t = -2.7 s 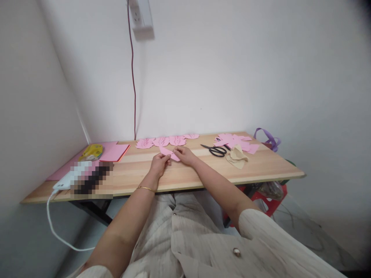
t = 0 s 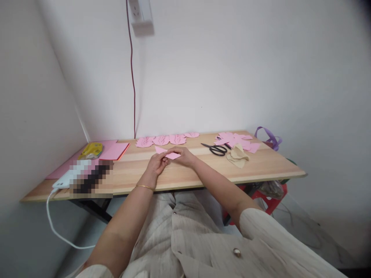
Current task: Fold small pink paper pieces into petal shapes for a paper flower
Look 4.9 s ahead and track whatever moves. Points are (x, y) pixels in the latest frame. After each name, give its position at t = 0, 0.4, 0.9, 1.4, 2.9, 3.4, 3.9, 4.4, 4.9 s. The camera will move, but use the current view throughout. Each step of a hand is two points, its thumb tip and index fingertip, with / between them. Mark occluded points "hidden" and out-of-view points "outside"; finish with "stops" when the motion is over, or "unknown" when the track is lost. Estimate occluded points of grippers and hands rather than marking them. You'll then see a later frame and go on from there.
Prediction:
right hand: (169, 160)/(168, 155) (170, 160)/(169, 154) (172, 158)/(171, 154) (172, 151)/(174, 151) stops

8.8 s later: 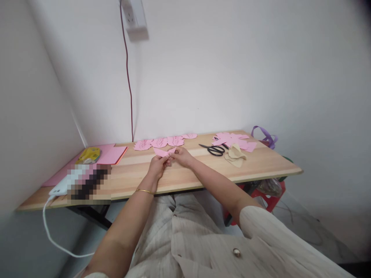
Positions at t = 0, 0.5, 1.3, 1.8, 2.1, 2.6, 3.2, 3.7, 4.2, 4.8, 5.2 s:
small folded pink paper: (165, 153) (165, 152) (170, 153) (172, 154) (172, 154) (172, 155) (169, 161) stops
right hand: (168, 155)/(168, 152) (169, 153)/(168, 151) (170, 156)/(174, 157) (169, 157)/(169, 155) (169, 157)/(169, 155) (169, 156)/(169, 153) (170, 160)/(168, 158) (171, 156)/(170, 154) (169, 157)/(168, 156) (170, 159)/(170, 156) (171, 159)/(168, 151)

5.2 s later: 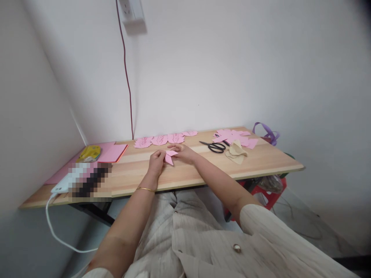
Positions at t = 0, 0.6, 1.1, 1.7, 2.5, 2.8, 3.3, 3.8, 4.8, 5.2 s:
small folded pink paper: (170, 157) (171, 150) (169, 150) (170, 149) (172, 151) (169, 150) stops
left hand: (167, 152)/(166, 156) (168, 152)/(168, 155) (170, 153)/(167, 155) (170, 152)/(167, 155) (169, 152)/(167, 154) (166, 149)/(168, 152) (172, 152)/(171, 156) (174, 155)/(173, 157) stops
right hand: (171, 157)/(168, 149) (171, 152)/(170, 152) (171, 149)/(172, 149) (169, 152)/(170, 153) (170, 153)/(171, 154) (170, 152)/(172, 153) (170, 151)/(173, 153) (171, 150)/(175, 152) (169, 151)/(174, 154) (171, 149)/(176, 152)

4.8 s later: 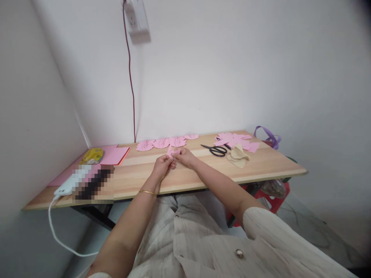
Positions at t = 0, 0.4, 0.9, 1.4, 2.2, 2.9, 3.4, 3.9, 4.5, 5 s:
left hand: (175, 158)/(173, 161) (176, 158)/(174, 159) (175, 157)/(172, 160) (174, 157)/(172, 158) (175, 158)/(173, 160) (175, 158)/(173, 160) (174, 157)/(171, 158) (172, 156)/(171, 156) (169, 155)/(166, 154) (174, 156)/(171, 156)
right hand: (171, 154)/(176, 157) (173, 152)/(178, 155) (174, 148)/(175, 154) (173, 153)/(174, 155) (173, 153)/(175, 155) (173, 154)/(174, 156) (172, 156)/(174, 155) (172, 154)/(173, 154) (173, 156)/(172, 150) (171, 156)/(171, 155)

